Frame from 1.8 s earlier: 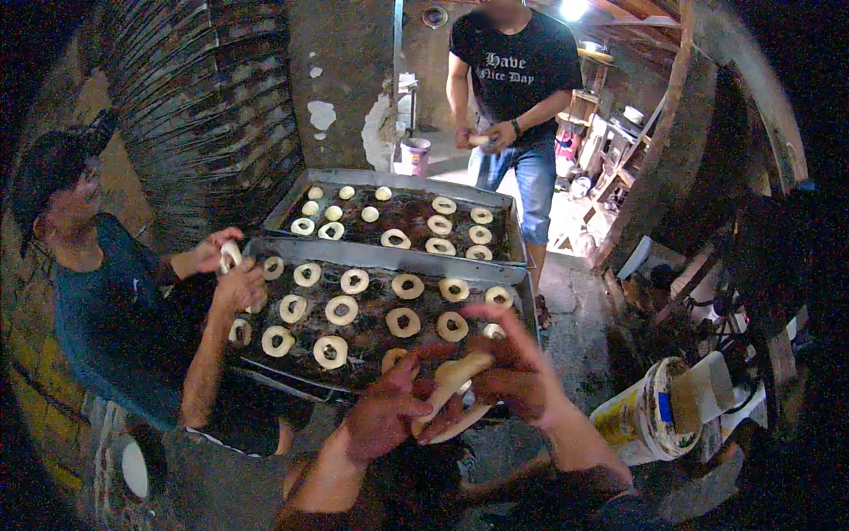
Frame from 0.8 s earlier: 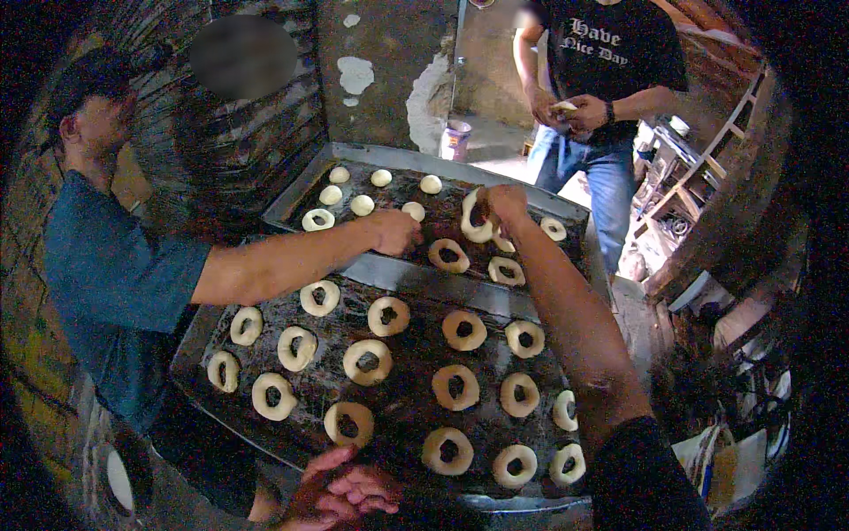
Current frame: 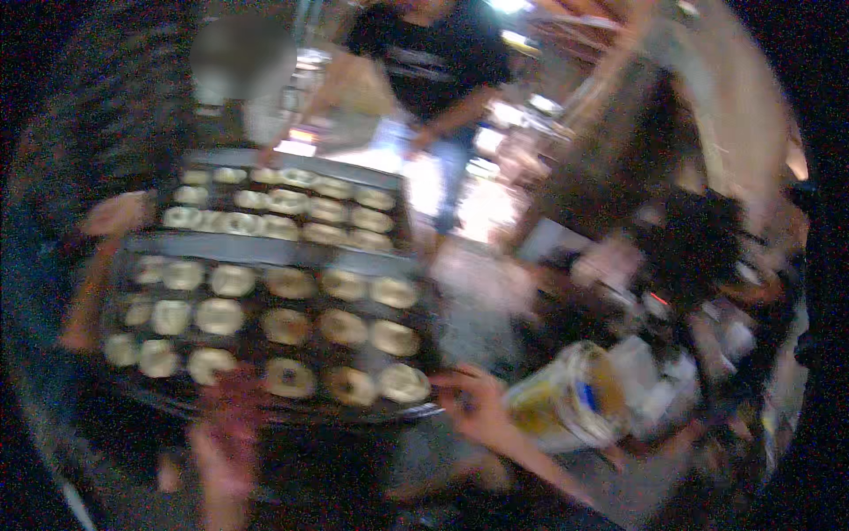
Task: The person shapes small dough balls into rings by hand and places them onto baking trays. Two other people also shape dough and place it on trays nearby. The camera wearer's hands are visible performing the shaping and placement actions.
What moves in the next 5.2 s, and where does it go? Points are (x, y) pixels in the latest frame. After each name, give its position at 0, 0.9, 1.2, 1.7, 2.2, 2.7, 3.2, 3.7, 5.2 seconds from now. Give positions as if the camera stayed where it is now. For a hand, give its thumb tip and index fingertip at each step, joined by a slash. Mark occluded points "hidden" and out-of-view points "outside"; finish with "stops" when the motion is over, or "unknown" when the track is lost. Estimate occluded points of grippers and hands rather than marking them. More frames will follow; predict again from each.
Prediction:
dough piece: hidden hidden hidden hidden hidden (372, 476) (392, 464) (396, 457) (342, 463)
left hand: (214, 391)/(238, 365) (318, 420)/(311, 415) (317, 428)/(322, 426) (308, 454)/(304, 421) (325, 443)/(313, 418) (362, 480)/(374, 458) (387, 477)/(378, 461) (380, 481)/(382, 444) (287, 434)/(331, 411)
right hand: (449, 406)/(440, 390) (381, 437)/(382, 417) (348, 435)/(353, 432) (338, 427)/(341, 416) (356, 432)/(346, 421) (406, 498)/(390, 488) (389, 479)/(411, 442) (398, 460)/(404, 438) (377, 465)/(366, 435)

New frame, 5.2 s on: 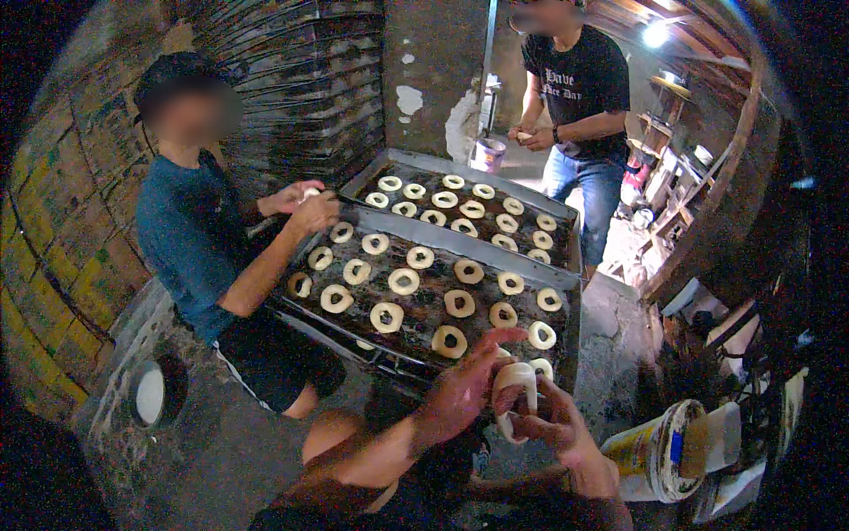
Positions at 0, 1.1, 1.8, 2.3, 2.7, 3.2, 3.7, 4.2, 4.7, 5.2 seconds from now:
dough piece: (515, 396) (549, 404) (548, 404) (556, 400) (552, 438) (528, 409) (501, 386) hidden hidden hidden
dough piece: hidden hidden hidden hidden hidden hidden (458, 363) (471, 362) (546, 396) (524, 398)
metal baking tray of dough rings: (428, 295) (428, 295) (428, 295) (435, 299) (434, 296) (483, 259) stops
left hand: (495, 349)/(527, 345) (528, 370)/(552, 352) (513, 356)/(545, 353) (470, 356)/(464, 359) (400, 342)/(376, 326) (464, 316)/(475, 313) (412, 312)/(418, 309) (472, 343)/(462, 329) (541, 391)/(550, 372) (522, 375)/(521, 334)
right hand: (538, 406)/(533, 385) (578, 409)/(575, 391) (550, 398)/(541, 389) (555, 397)/(554, 394) (548, 436)/(544, 430) (530, 404)/(531, 400) (507, 381)/(514, 375) (478, 369)/(486, 352) (544, 395)/(573, 360) (544, 400)/(547, 384)

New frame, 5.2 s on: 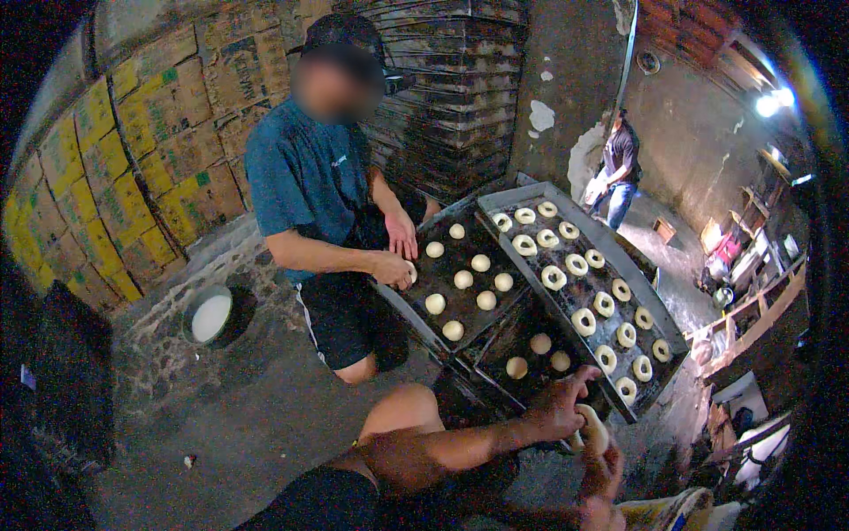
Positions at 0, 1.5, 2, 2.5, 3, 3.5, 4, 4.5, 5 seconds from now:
dough piece: (590, 429) (614, 361) (571, 391) (564, 388) (545, 414) stops
dough piece: (516, 368) (516, 368) (516, 368) (526, 373) (537, 379) (615, 396) (623, 446) hidden (672, 367)
left hand: (583, 411)/(597, 371) (605, 316)/(619, 334) (577, 305)/(582, 316) (594, 334)/(595, 336) (569, 369)/(571, 365) (570, 402)/(577, 386) (556, 425)/(563, 386) (574, 402)/(590, 361) (526, 318)/(555, 327)
right hand: (595, 441)/(601, 427) (652, 367)/(639, 351) (563, 385)/(565, 383) (550, 394)/(555, 390) (529, 380)/(542, 365) (585, 387)/(598, 372) (543, 432)/(578, 403) (596, 448)/(616, 387) (571, 436)/(582, 365)

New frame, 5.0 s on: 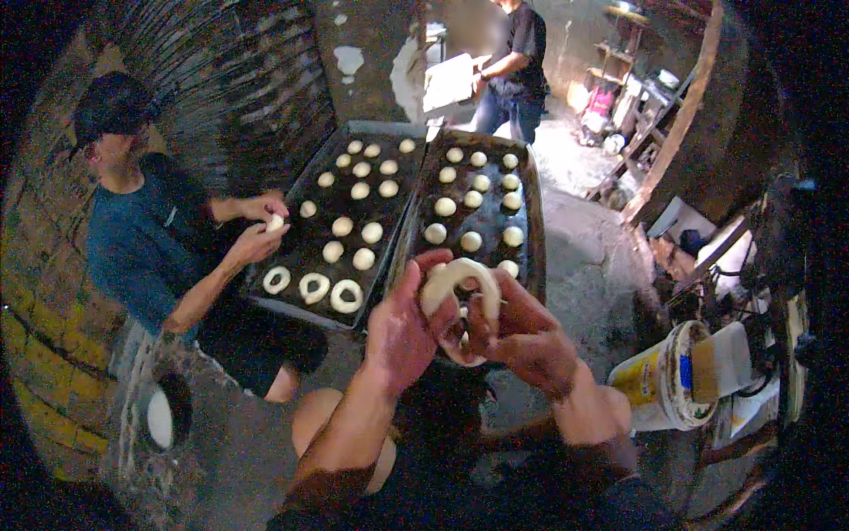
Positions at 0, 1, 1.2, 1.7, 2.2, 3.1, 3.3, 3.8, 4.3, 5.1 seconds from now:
dough piece: (460, 308) (417, 314) (423, 312) stops
dough piece: (465, 252) (465, 252) (433, 265) (435, 278) (512, 302) (458, 316) (433, 305) (452, 257) (433, 271) (433, 271)
dough piece: (464, 278) (464, 278) (464, 278) (464, 278) (464, 278) (464, 278) (464, 278) (464, 278) (470, 278) (508, 311)
left hand: (392, 260)/(429, 253) (368, 276)/(364, 270) (389, 286)/(385, 277) (431, 264)/(419, 258) (515, 307)/(513, 276) (427, 273)/(474, 263) (395, 277)/(428, 256) (350, 273)/(361, 271) (390, 276)/(401, 275) (510, 315)/(509, 289)
right hand: (499, 357)/(472, 279) (417, 310)/(420, 309) (428, 297)/(423, 282) (453, 279)/(453, 260) (518, 312)/(541, 271) (482, 314)/(481, 261) (481, 296)/(468, 274) (453, 259)/(458, 257) (473, 272)/(475, 265) (515, 314)/(537, 275)

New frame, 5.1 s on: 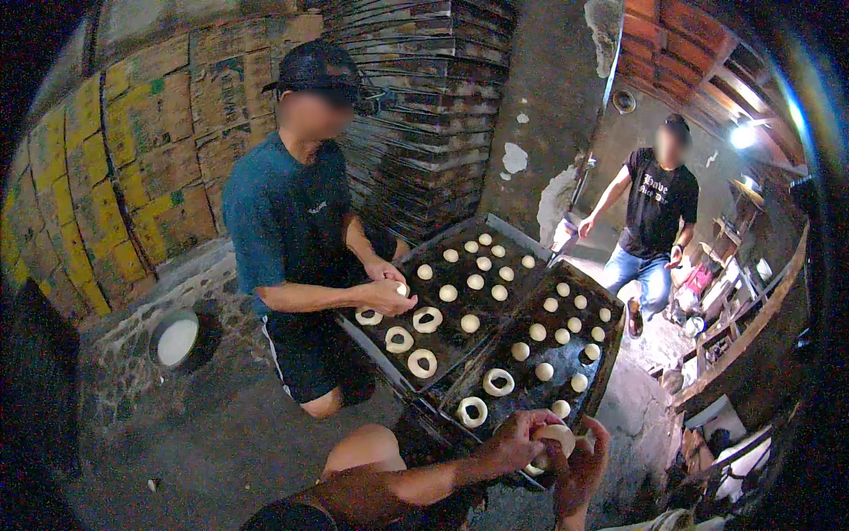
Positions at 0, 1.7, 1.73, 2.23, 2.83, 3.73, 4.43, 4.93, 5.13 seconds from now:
dough piece: (554, 441) (544, 390) (542, 396) (528, 404) stops
dough piece: (560, 409) hidden hidden (555, 416) (562, 438) (582, 457) (575, 419) (530, 422) (572, 422)
left hand: (551, 445)/(561, 424) (484, 356)/(496, 358) (486, 358)/(498, 360) (512, 382)/(522, 385) (553, 452)/(562, 436) (560, 448)/(578, 424) (522, 384)/(549, 367) (506, 380)/(529, 381) (510, 397)/(510, 395)
right hand: (555, 446)/(587, 422) (542, 390)/(543, 390) (539, 392)/(540, 392) (557, 414)/(564, 405) (561, 445)/(585, 425) (578, 486)/(589, 448) (591, 462)/(595, 435) (557, 436)/(558, 418) (577, 411)/(574, 408)

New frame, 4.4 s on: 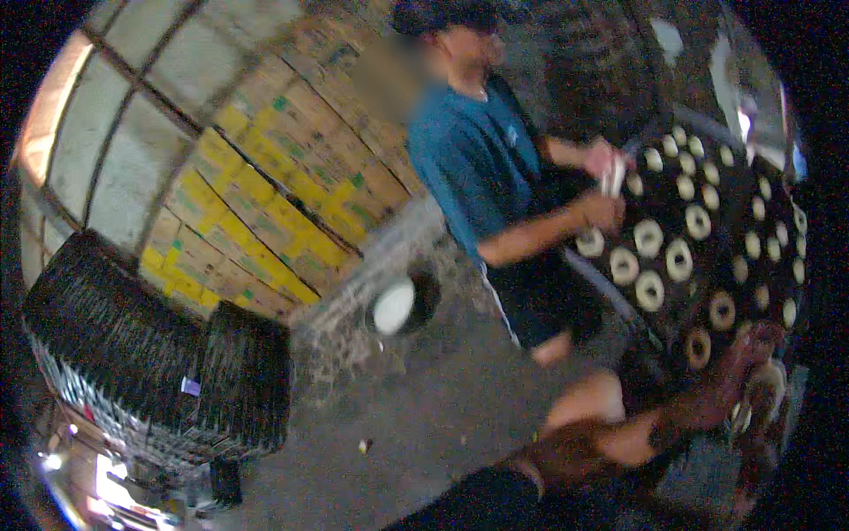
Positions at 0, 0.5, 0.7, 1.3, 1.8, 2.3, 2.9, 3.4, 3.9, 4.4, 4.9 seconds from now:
dough piece: (761, 394) (719, 396) (755, 386) (739, 379) stops
dough piece: (767, 322) (767, 322) (767, 322) (767, 322) (743, 338) (738, 434) (736, 436) (721, 418) (726, 404) (773, 334) (772, 336)
left hand: (719, 347)/(747, 322) (705, 345)/(726, 341) (705, 363)/(705, 354) (697, 369)/(699, 364) (712, 379)/(709, 360) (720, 432)/(731, 402) (706, 415)/(730, 366) (700, 335)/(720, 348) (700, 322)/(729, 344) (699, 339)/(708, 350) (705, 349)/(713, 354)
right hand: (759, 455)/(773, 415) (741, 416)/(746, 390) (763, 373)/(760, 369) (748, 359)/(754, 349) (736, 346)/(748, 321) (719, 442)/(757, 403) (737, 457)/(748, 413) (711, 451)/(730, 398) (725, 434)/(732, 400) (770, 330)/(773, 335) (748, 315)/(754, 302)

